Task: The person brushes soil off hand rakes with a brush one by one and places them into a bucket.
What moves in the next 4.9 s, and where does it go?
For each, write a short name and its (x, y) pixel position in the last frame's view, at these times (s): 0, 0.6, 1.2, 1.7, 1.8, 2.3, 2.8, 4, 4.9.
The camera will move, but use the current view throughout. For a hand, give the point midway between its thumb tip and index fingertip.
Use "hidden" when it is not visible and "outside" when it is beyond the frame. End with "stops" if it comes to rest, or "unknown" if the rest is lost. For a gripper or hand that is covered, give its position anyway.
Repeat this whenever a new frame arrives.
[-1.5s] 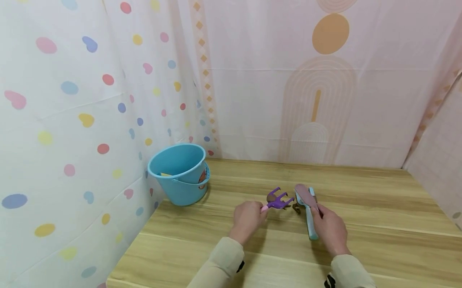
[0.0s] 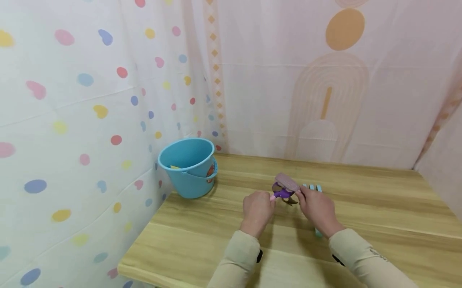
pink cleaning brush: (293, 186) (289, 190) (292, 185) (286, 188) (287, 187) (291, 183) (285, 189) (284, 190) (292, 187)

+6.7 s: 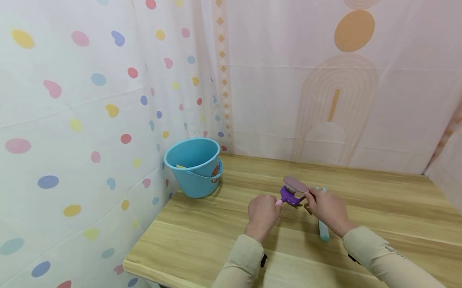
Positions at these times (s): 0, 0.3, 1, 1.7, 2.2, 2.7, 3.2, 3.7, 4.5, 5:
purple hand rake with pink handle: (287, 198) (286, 198) (287, 199) (287, 200) (289, 199) (285, 197) (281, 195) (285, 189) (279, 190) (277, 190)
pink cleaning brush: (301, 187) (298, 185) (297, 188) (302, 187) (308, 186) (309, 183) (305, 190) (318, 191) (314, 184) (316, 179)
right hand: (294, 192) (290, 191) (291, 195) (294, 191) (298, 189) (299, 189) (300, 194) (309, 195) (308, 188) (307, 185)

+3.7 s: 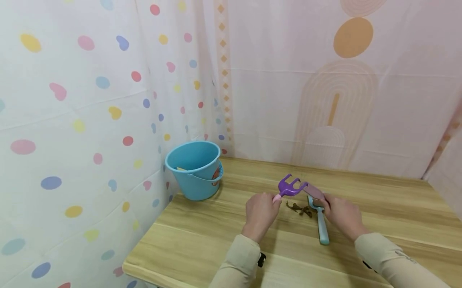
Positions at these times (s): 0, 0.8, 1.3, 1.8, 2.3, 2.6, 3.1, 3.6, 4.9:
purple hand rake with pink handle: (285, 192) (279, 193) (278, 193) (282, 199) (281, 199) (282, 198) (281, 198) (281, 200) (282, 202)
pink cleaning brush: (318, 194) (314, 187) (315, 182) (302, 189) (310, 186) (310, 186) (310, 186) (304, 193) (300, 198)
right hand: (309, 199) (308, 191) (307, 188) (296, 193) (303, 190) (304, 190) (304, 190) (298, 196) (295, 201)

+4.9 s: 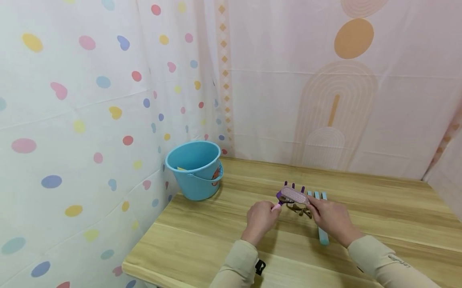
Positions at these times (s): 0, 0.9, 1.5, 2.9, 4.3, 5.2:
pink cleaning brush: (300, 198) (304, 193) (293, 194) (304, 182) (302, 187) (305, 193)
right hand: (294, 201) (298, 196) (286, 196) (297, 186) (296, 190) (301, 195)

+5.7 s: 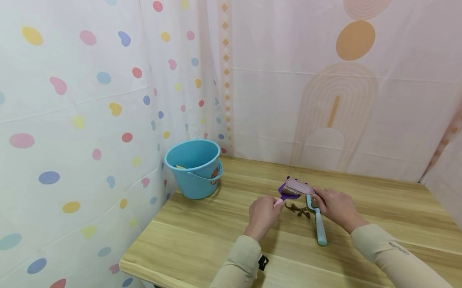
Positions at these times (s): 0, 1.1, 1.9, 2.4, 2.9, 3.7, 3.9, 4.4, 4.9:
purple hand rake with pink handle: (284, 197) (287, 201) (291, 204) (290, 205) (291, 204) (290, 207) (288, 205) (284, 201) (281, 198)
pink cleaning brush: (305, 189) (303, 186) (304, 191) (311, 187) (299, 194) (310, 185) (317, 185) (303, 190) (298, 196)
right hand: (302, 193) (298, 189) (298, 194) (305, 190) (295, 195) (304, 189) (310, 190) (299, 194) (293, 200)

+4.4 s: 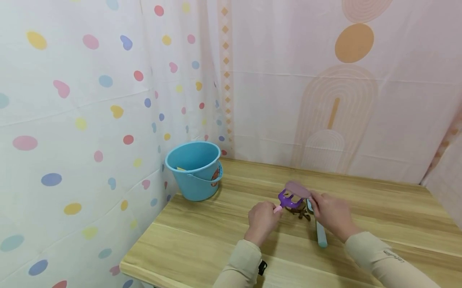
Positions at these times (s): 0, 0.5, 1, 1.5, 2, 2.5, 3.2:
purple hand rake with pink handle: (284, 203) (281, 200) (281, 199) (277, 196) (267, 196) (261, 196) (237, 153)
pink cleaning brush: (303, 192) (298, 198) (306, 195) (319, 188) (322, 194) (338, 207) (349, 212)
left hand: (268, 212) (265, 211) (265, 210) (260, 205) (247, 203) (239, 199) (221, 159)
right hand: (299, 196) (294, 202) (301, 199) (312, 192) (312, 201) (329, 214) (338, 219)

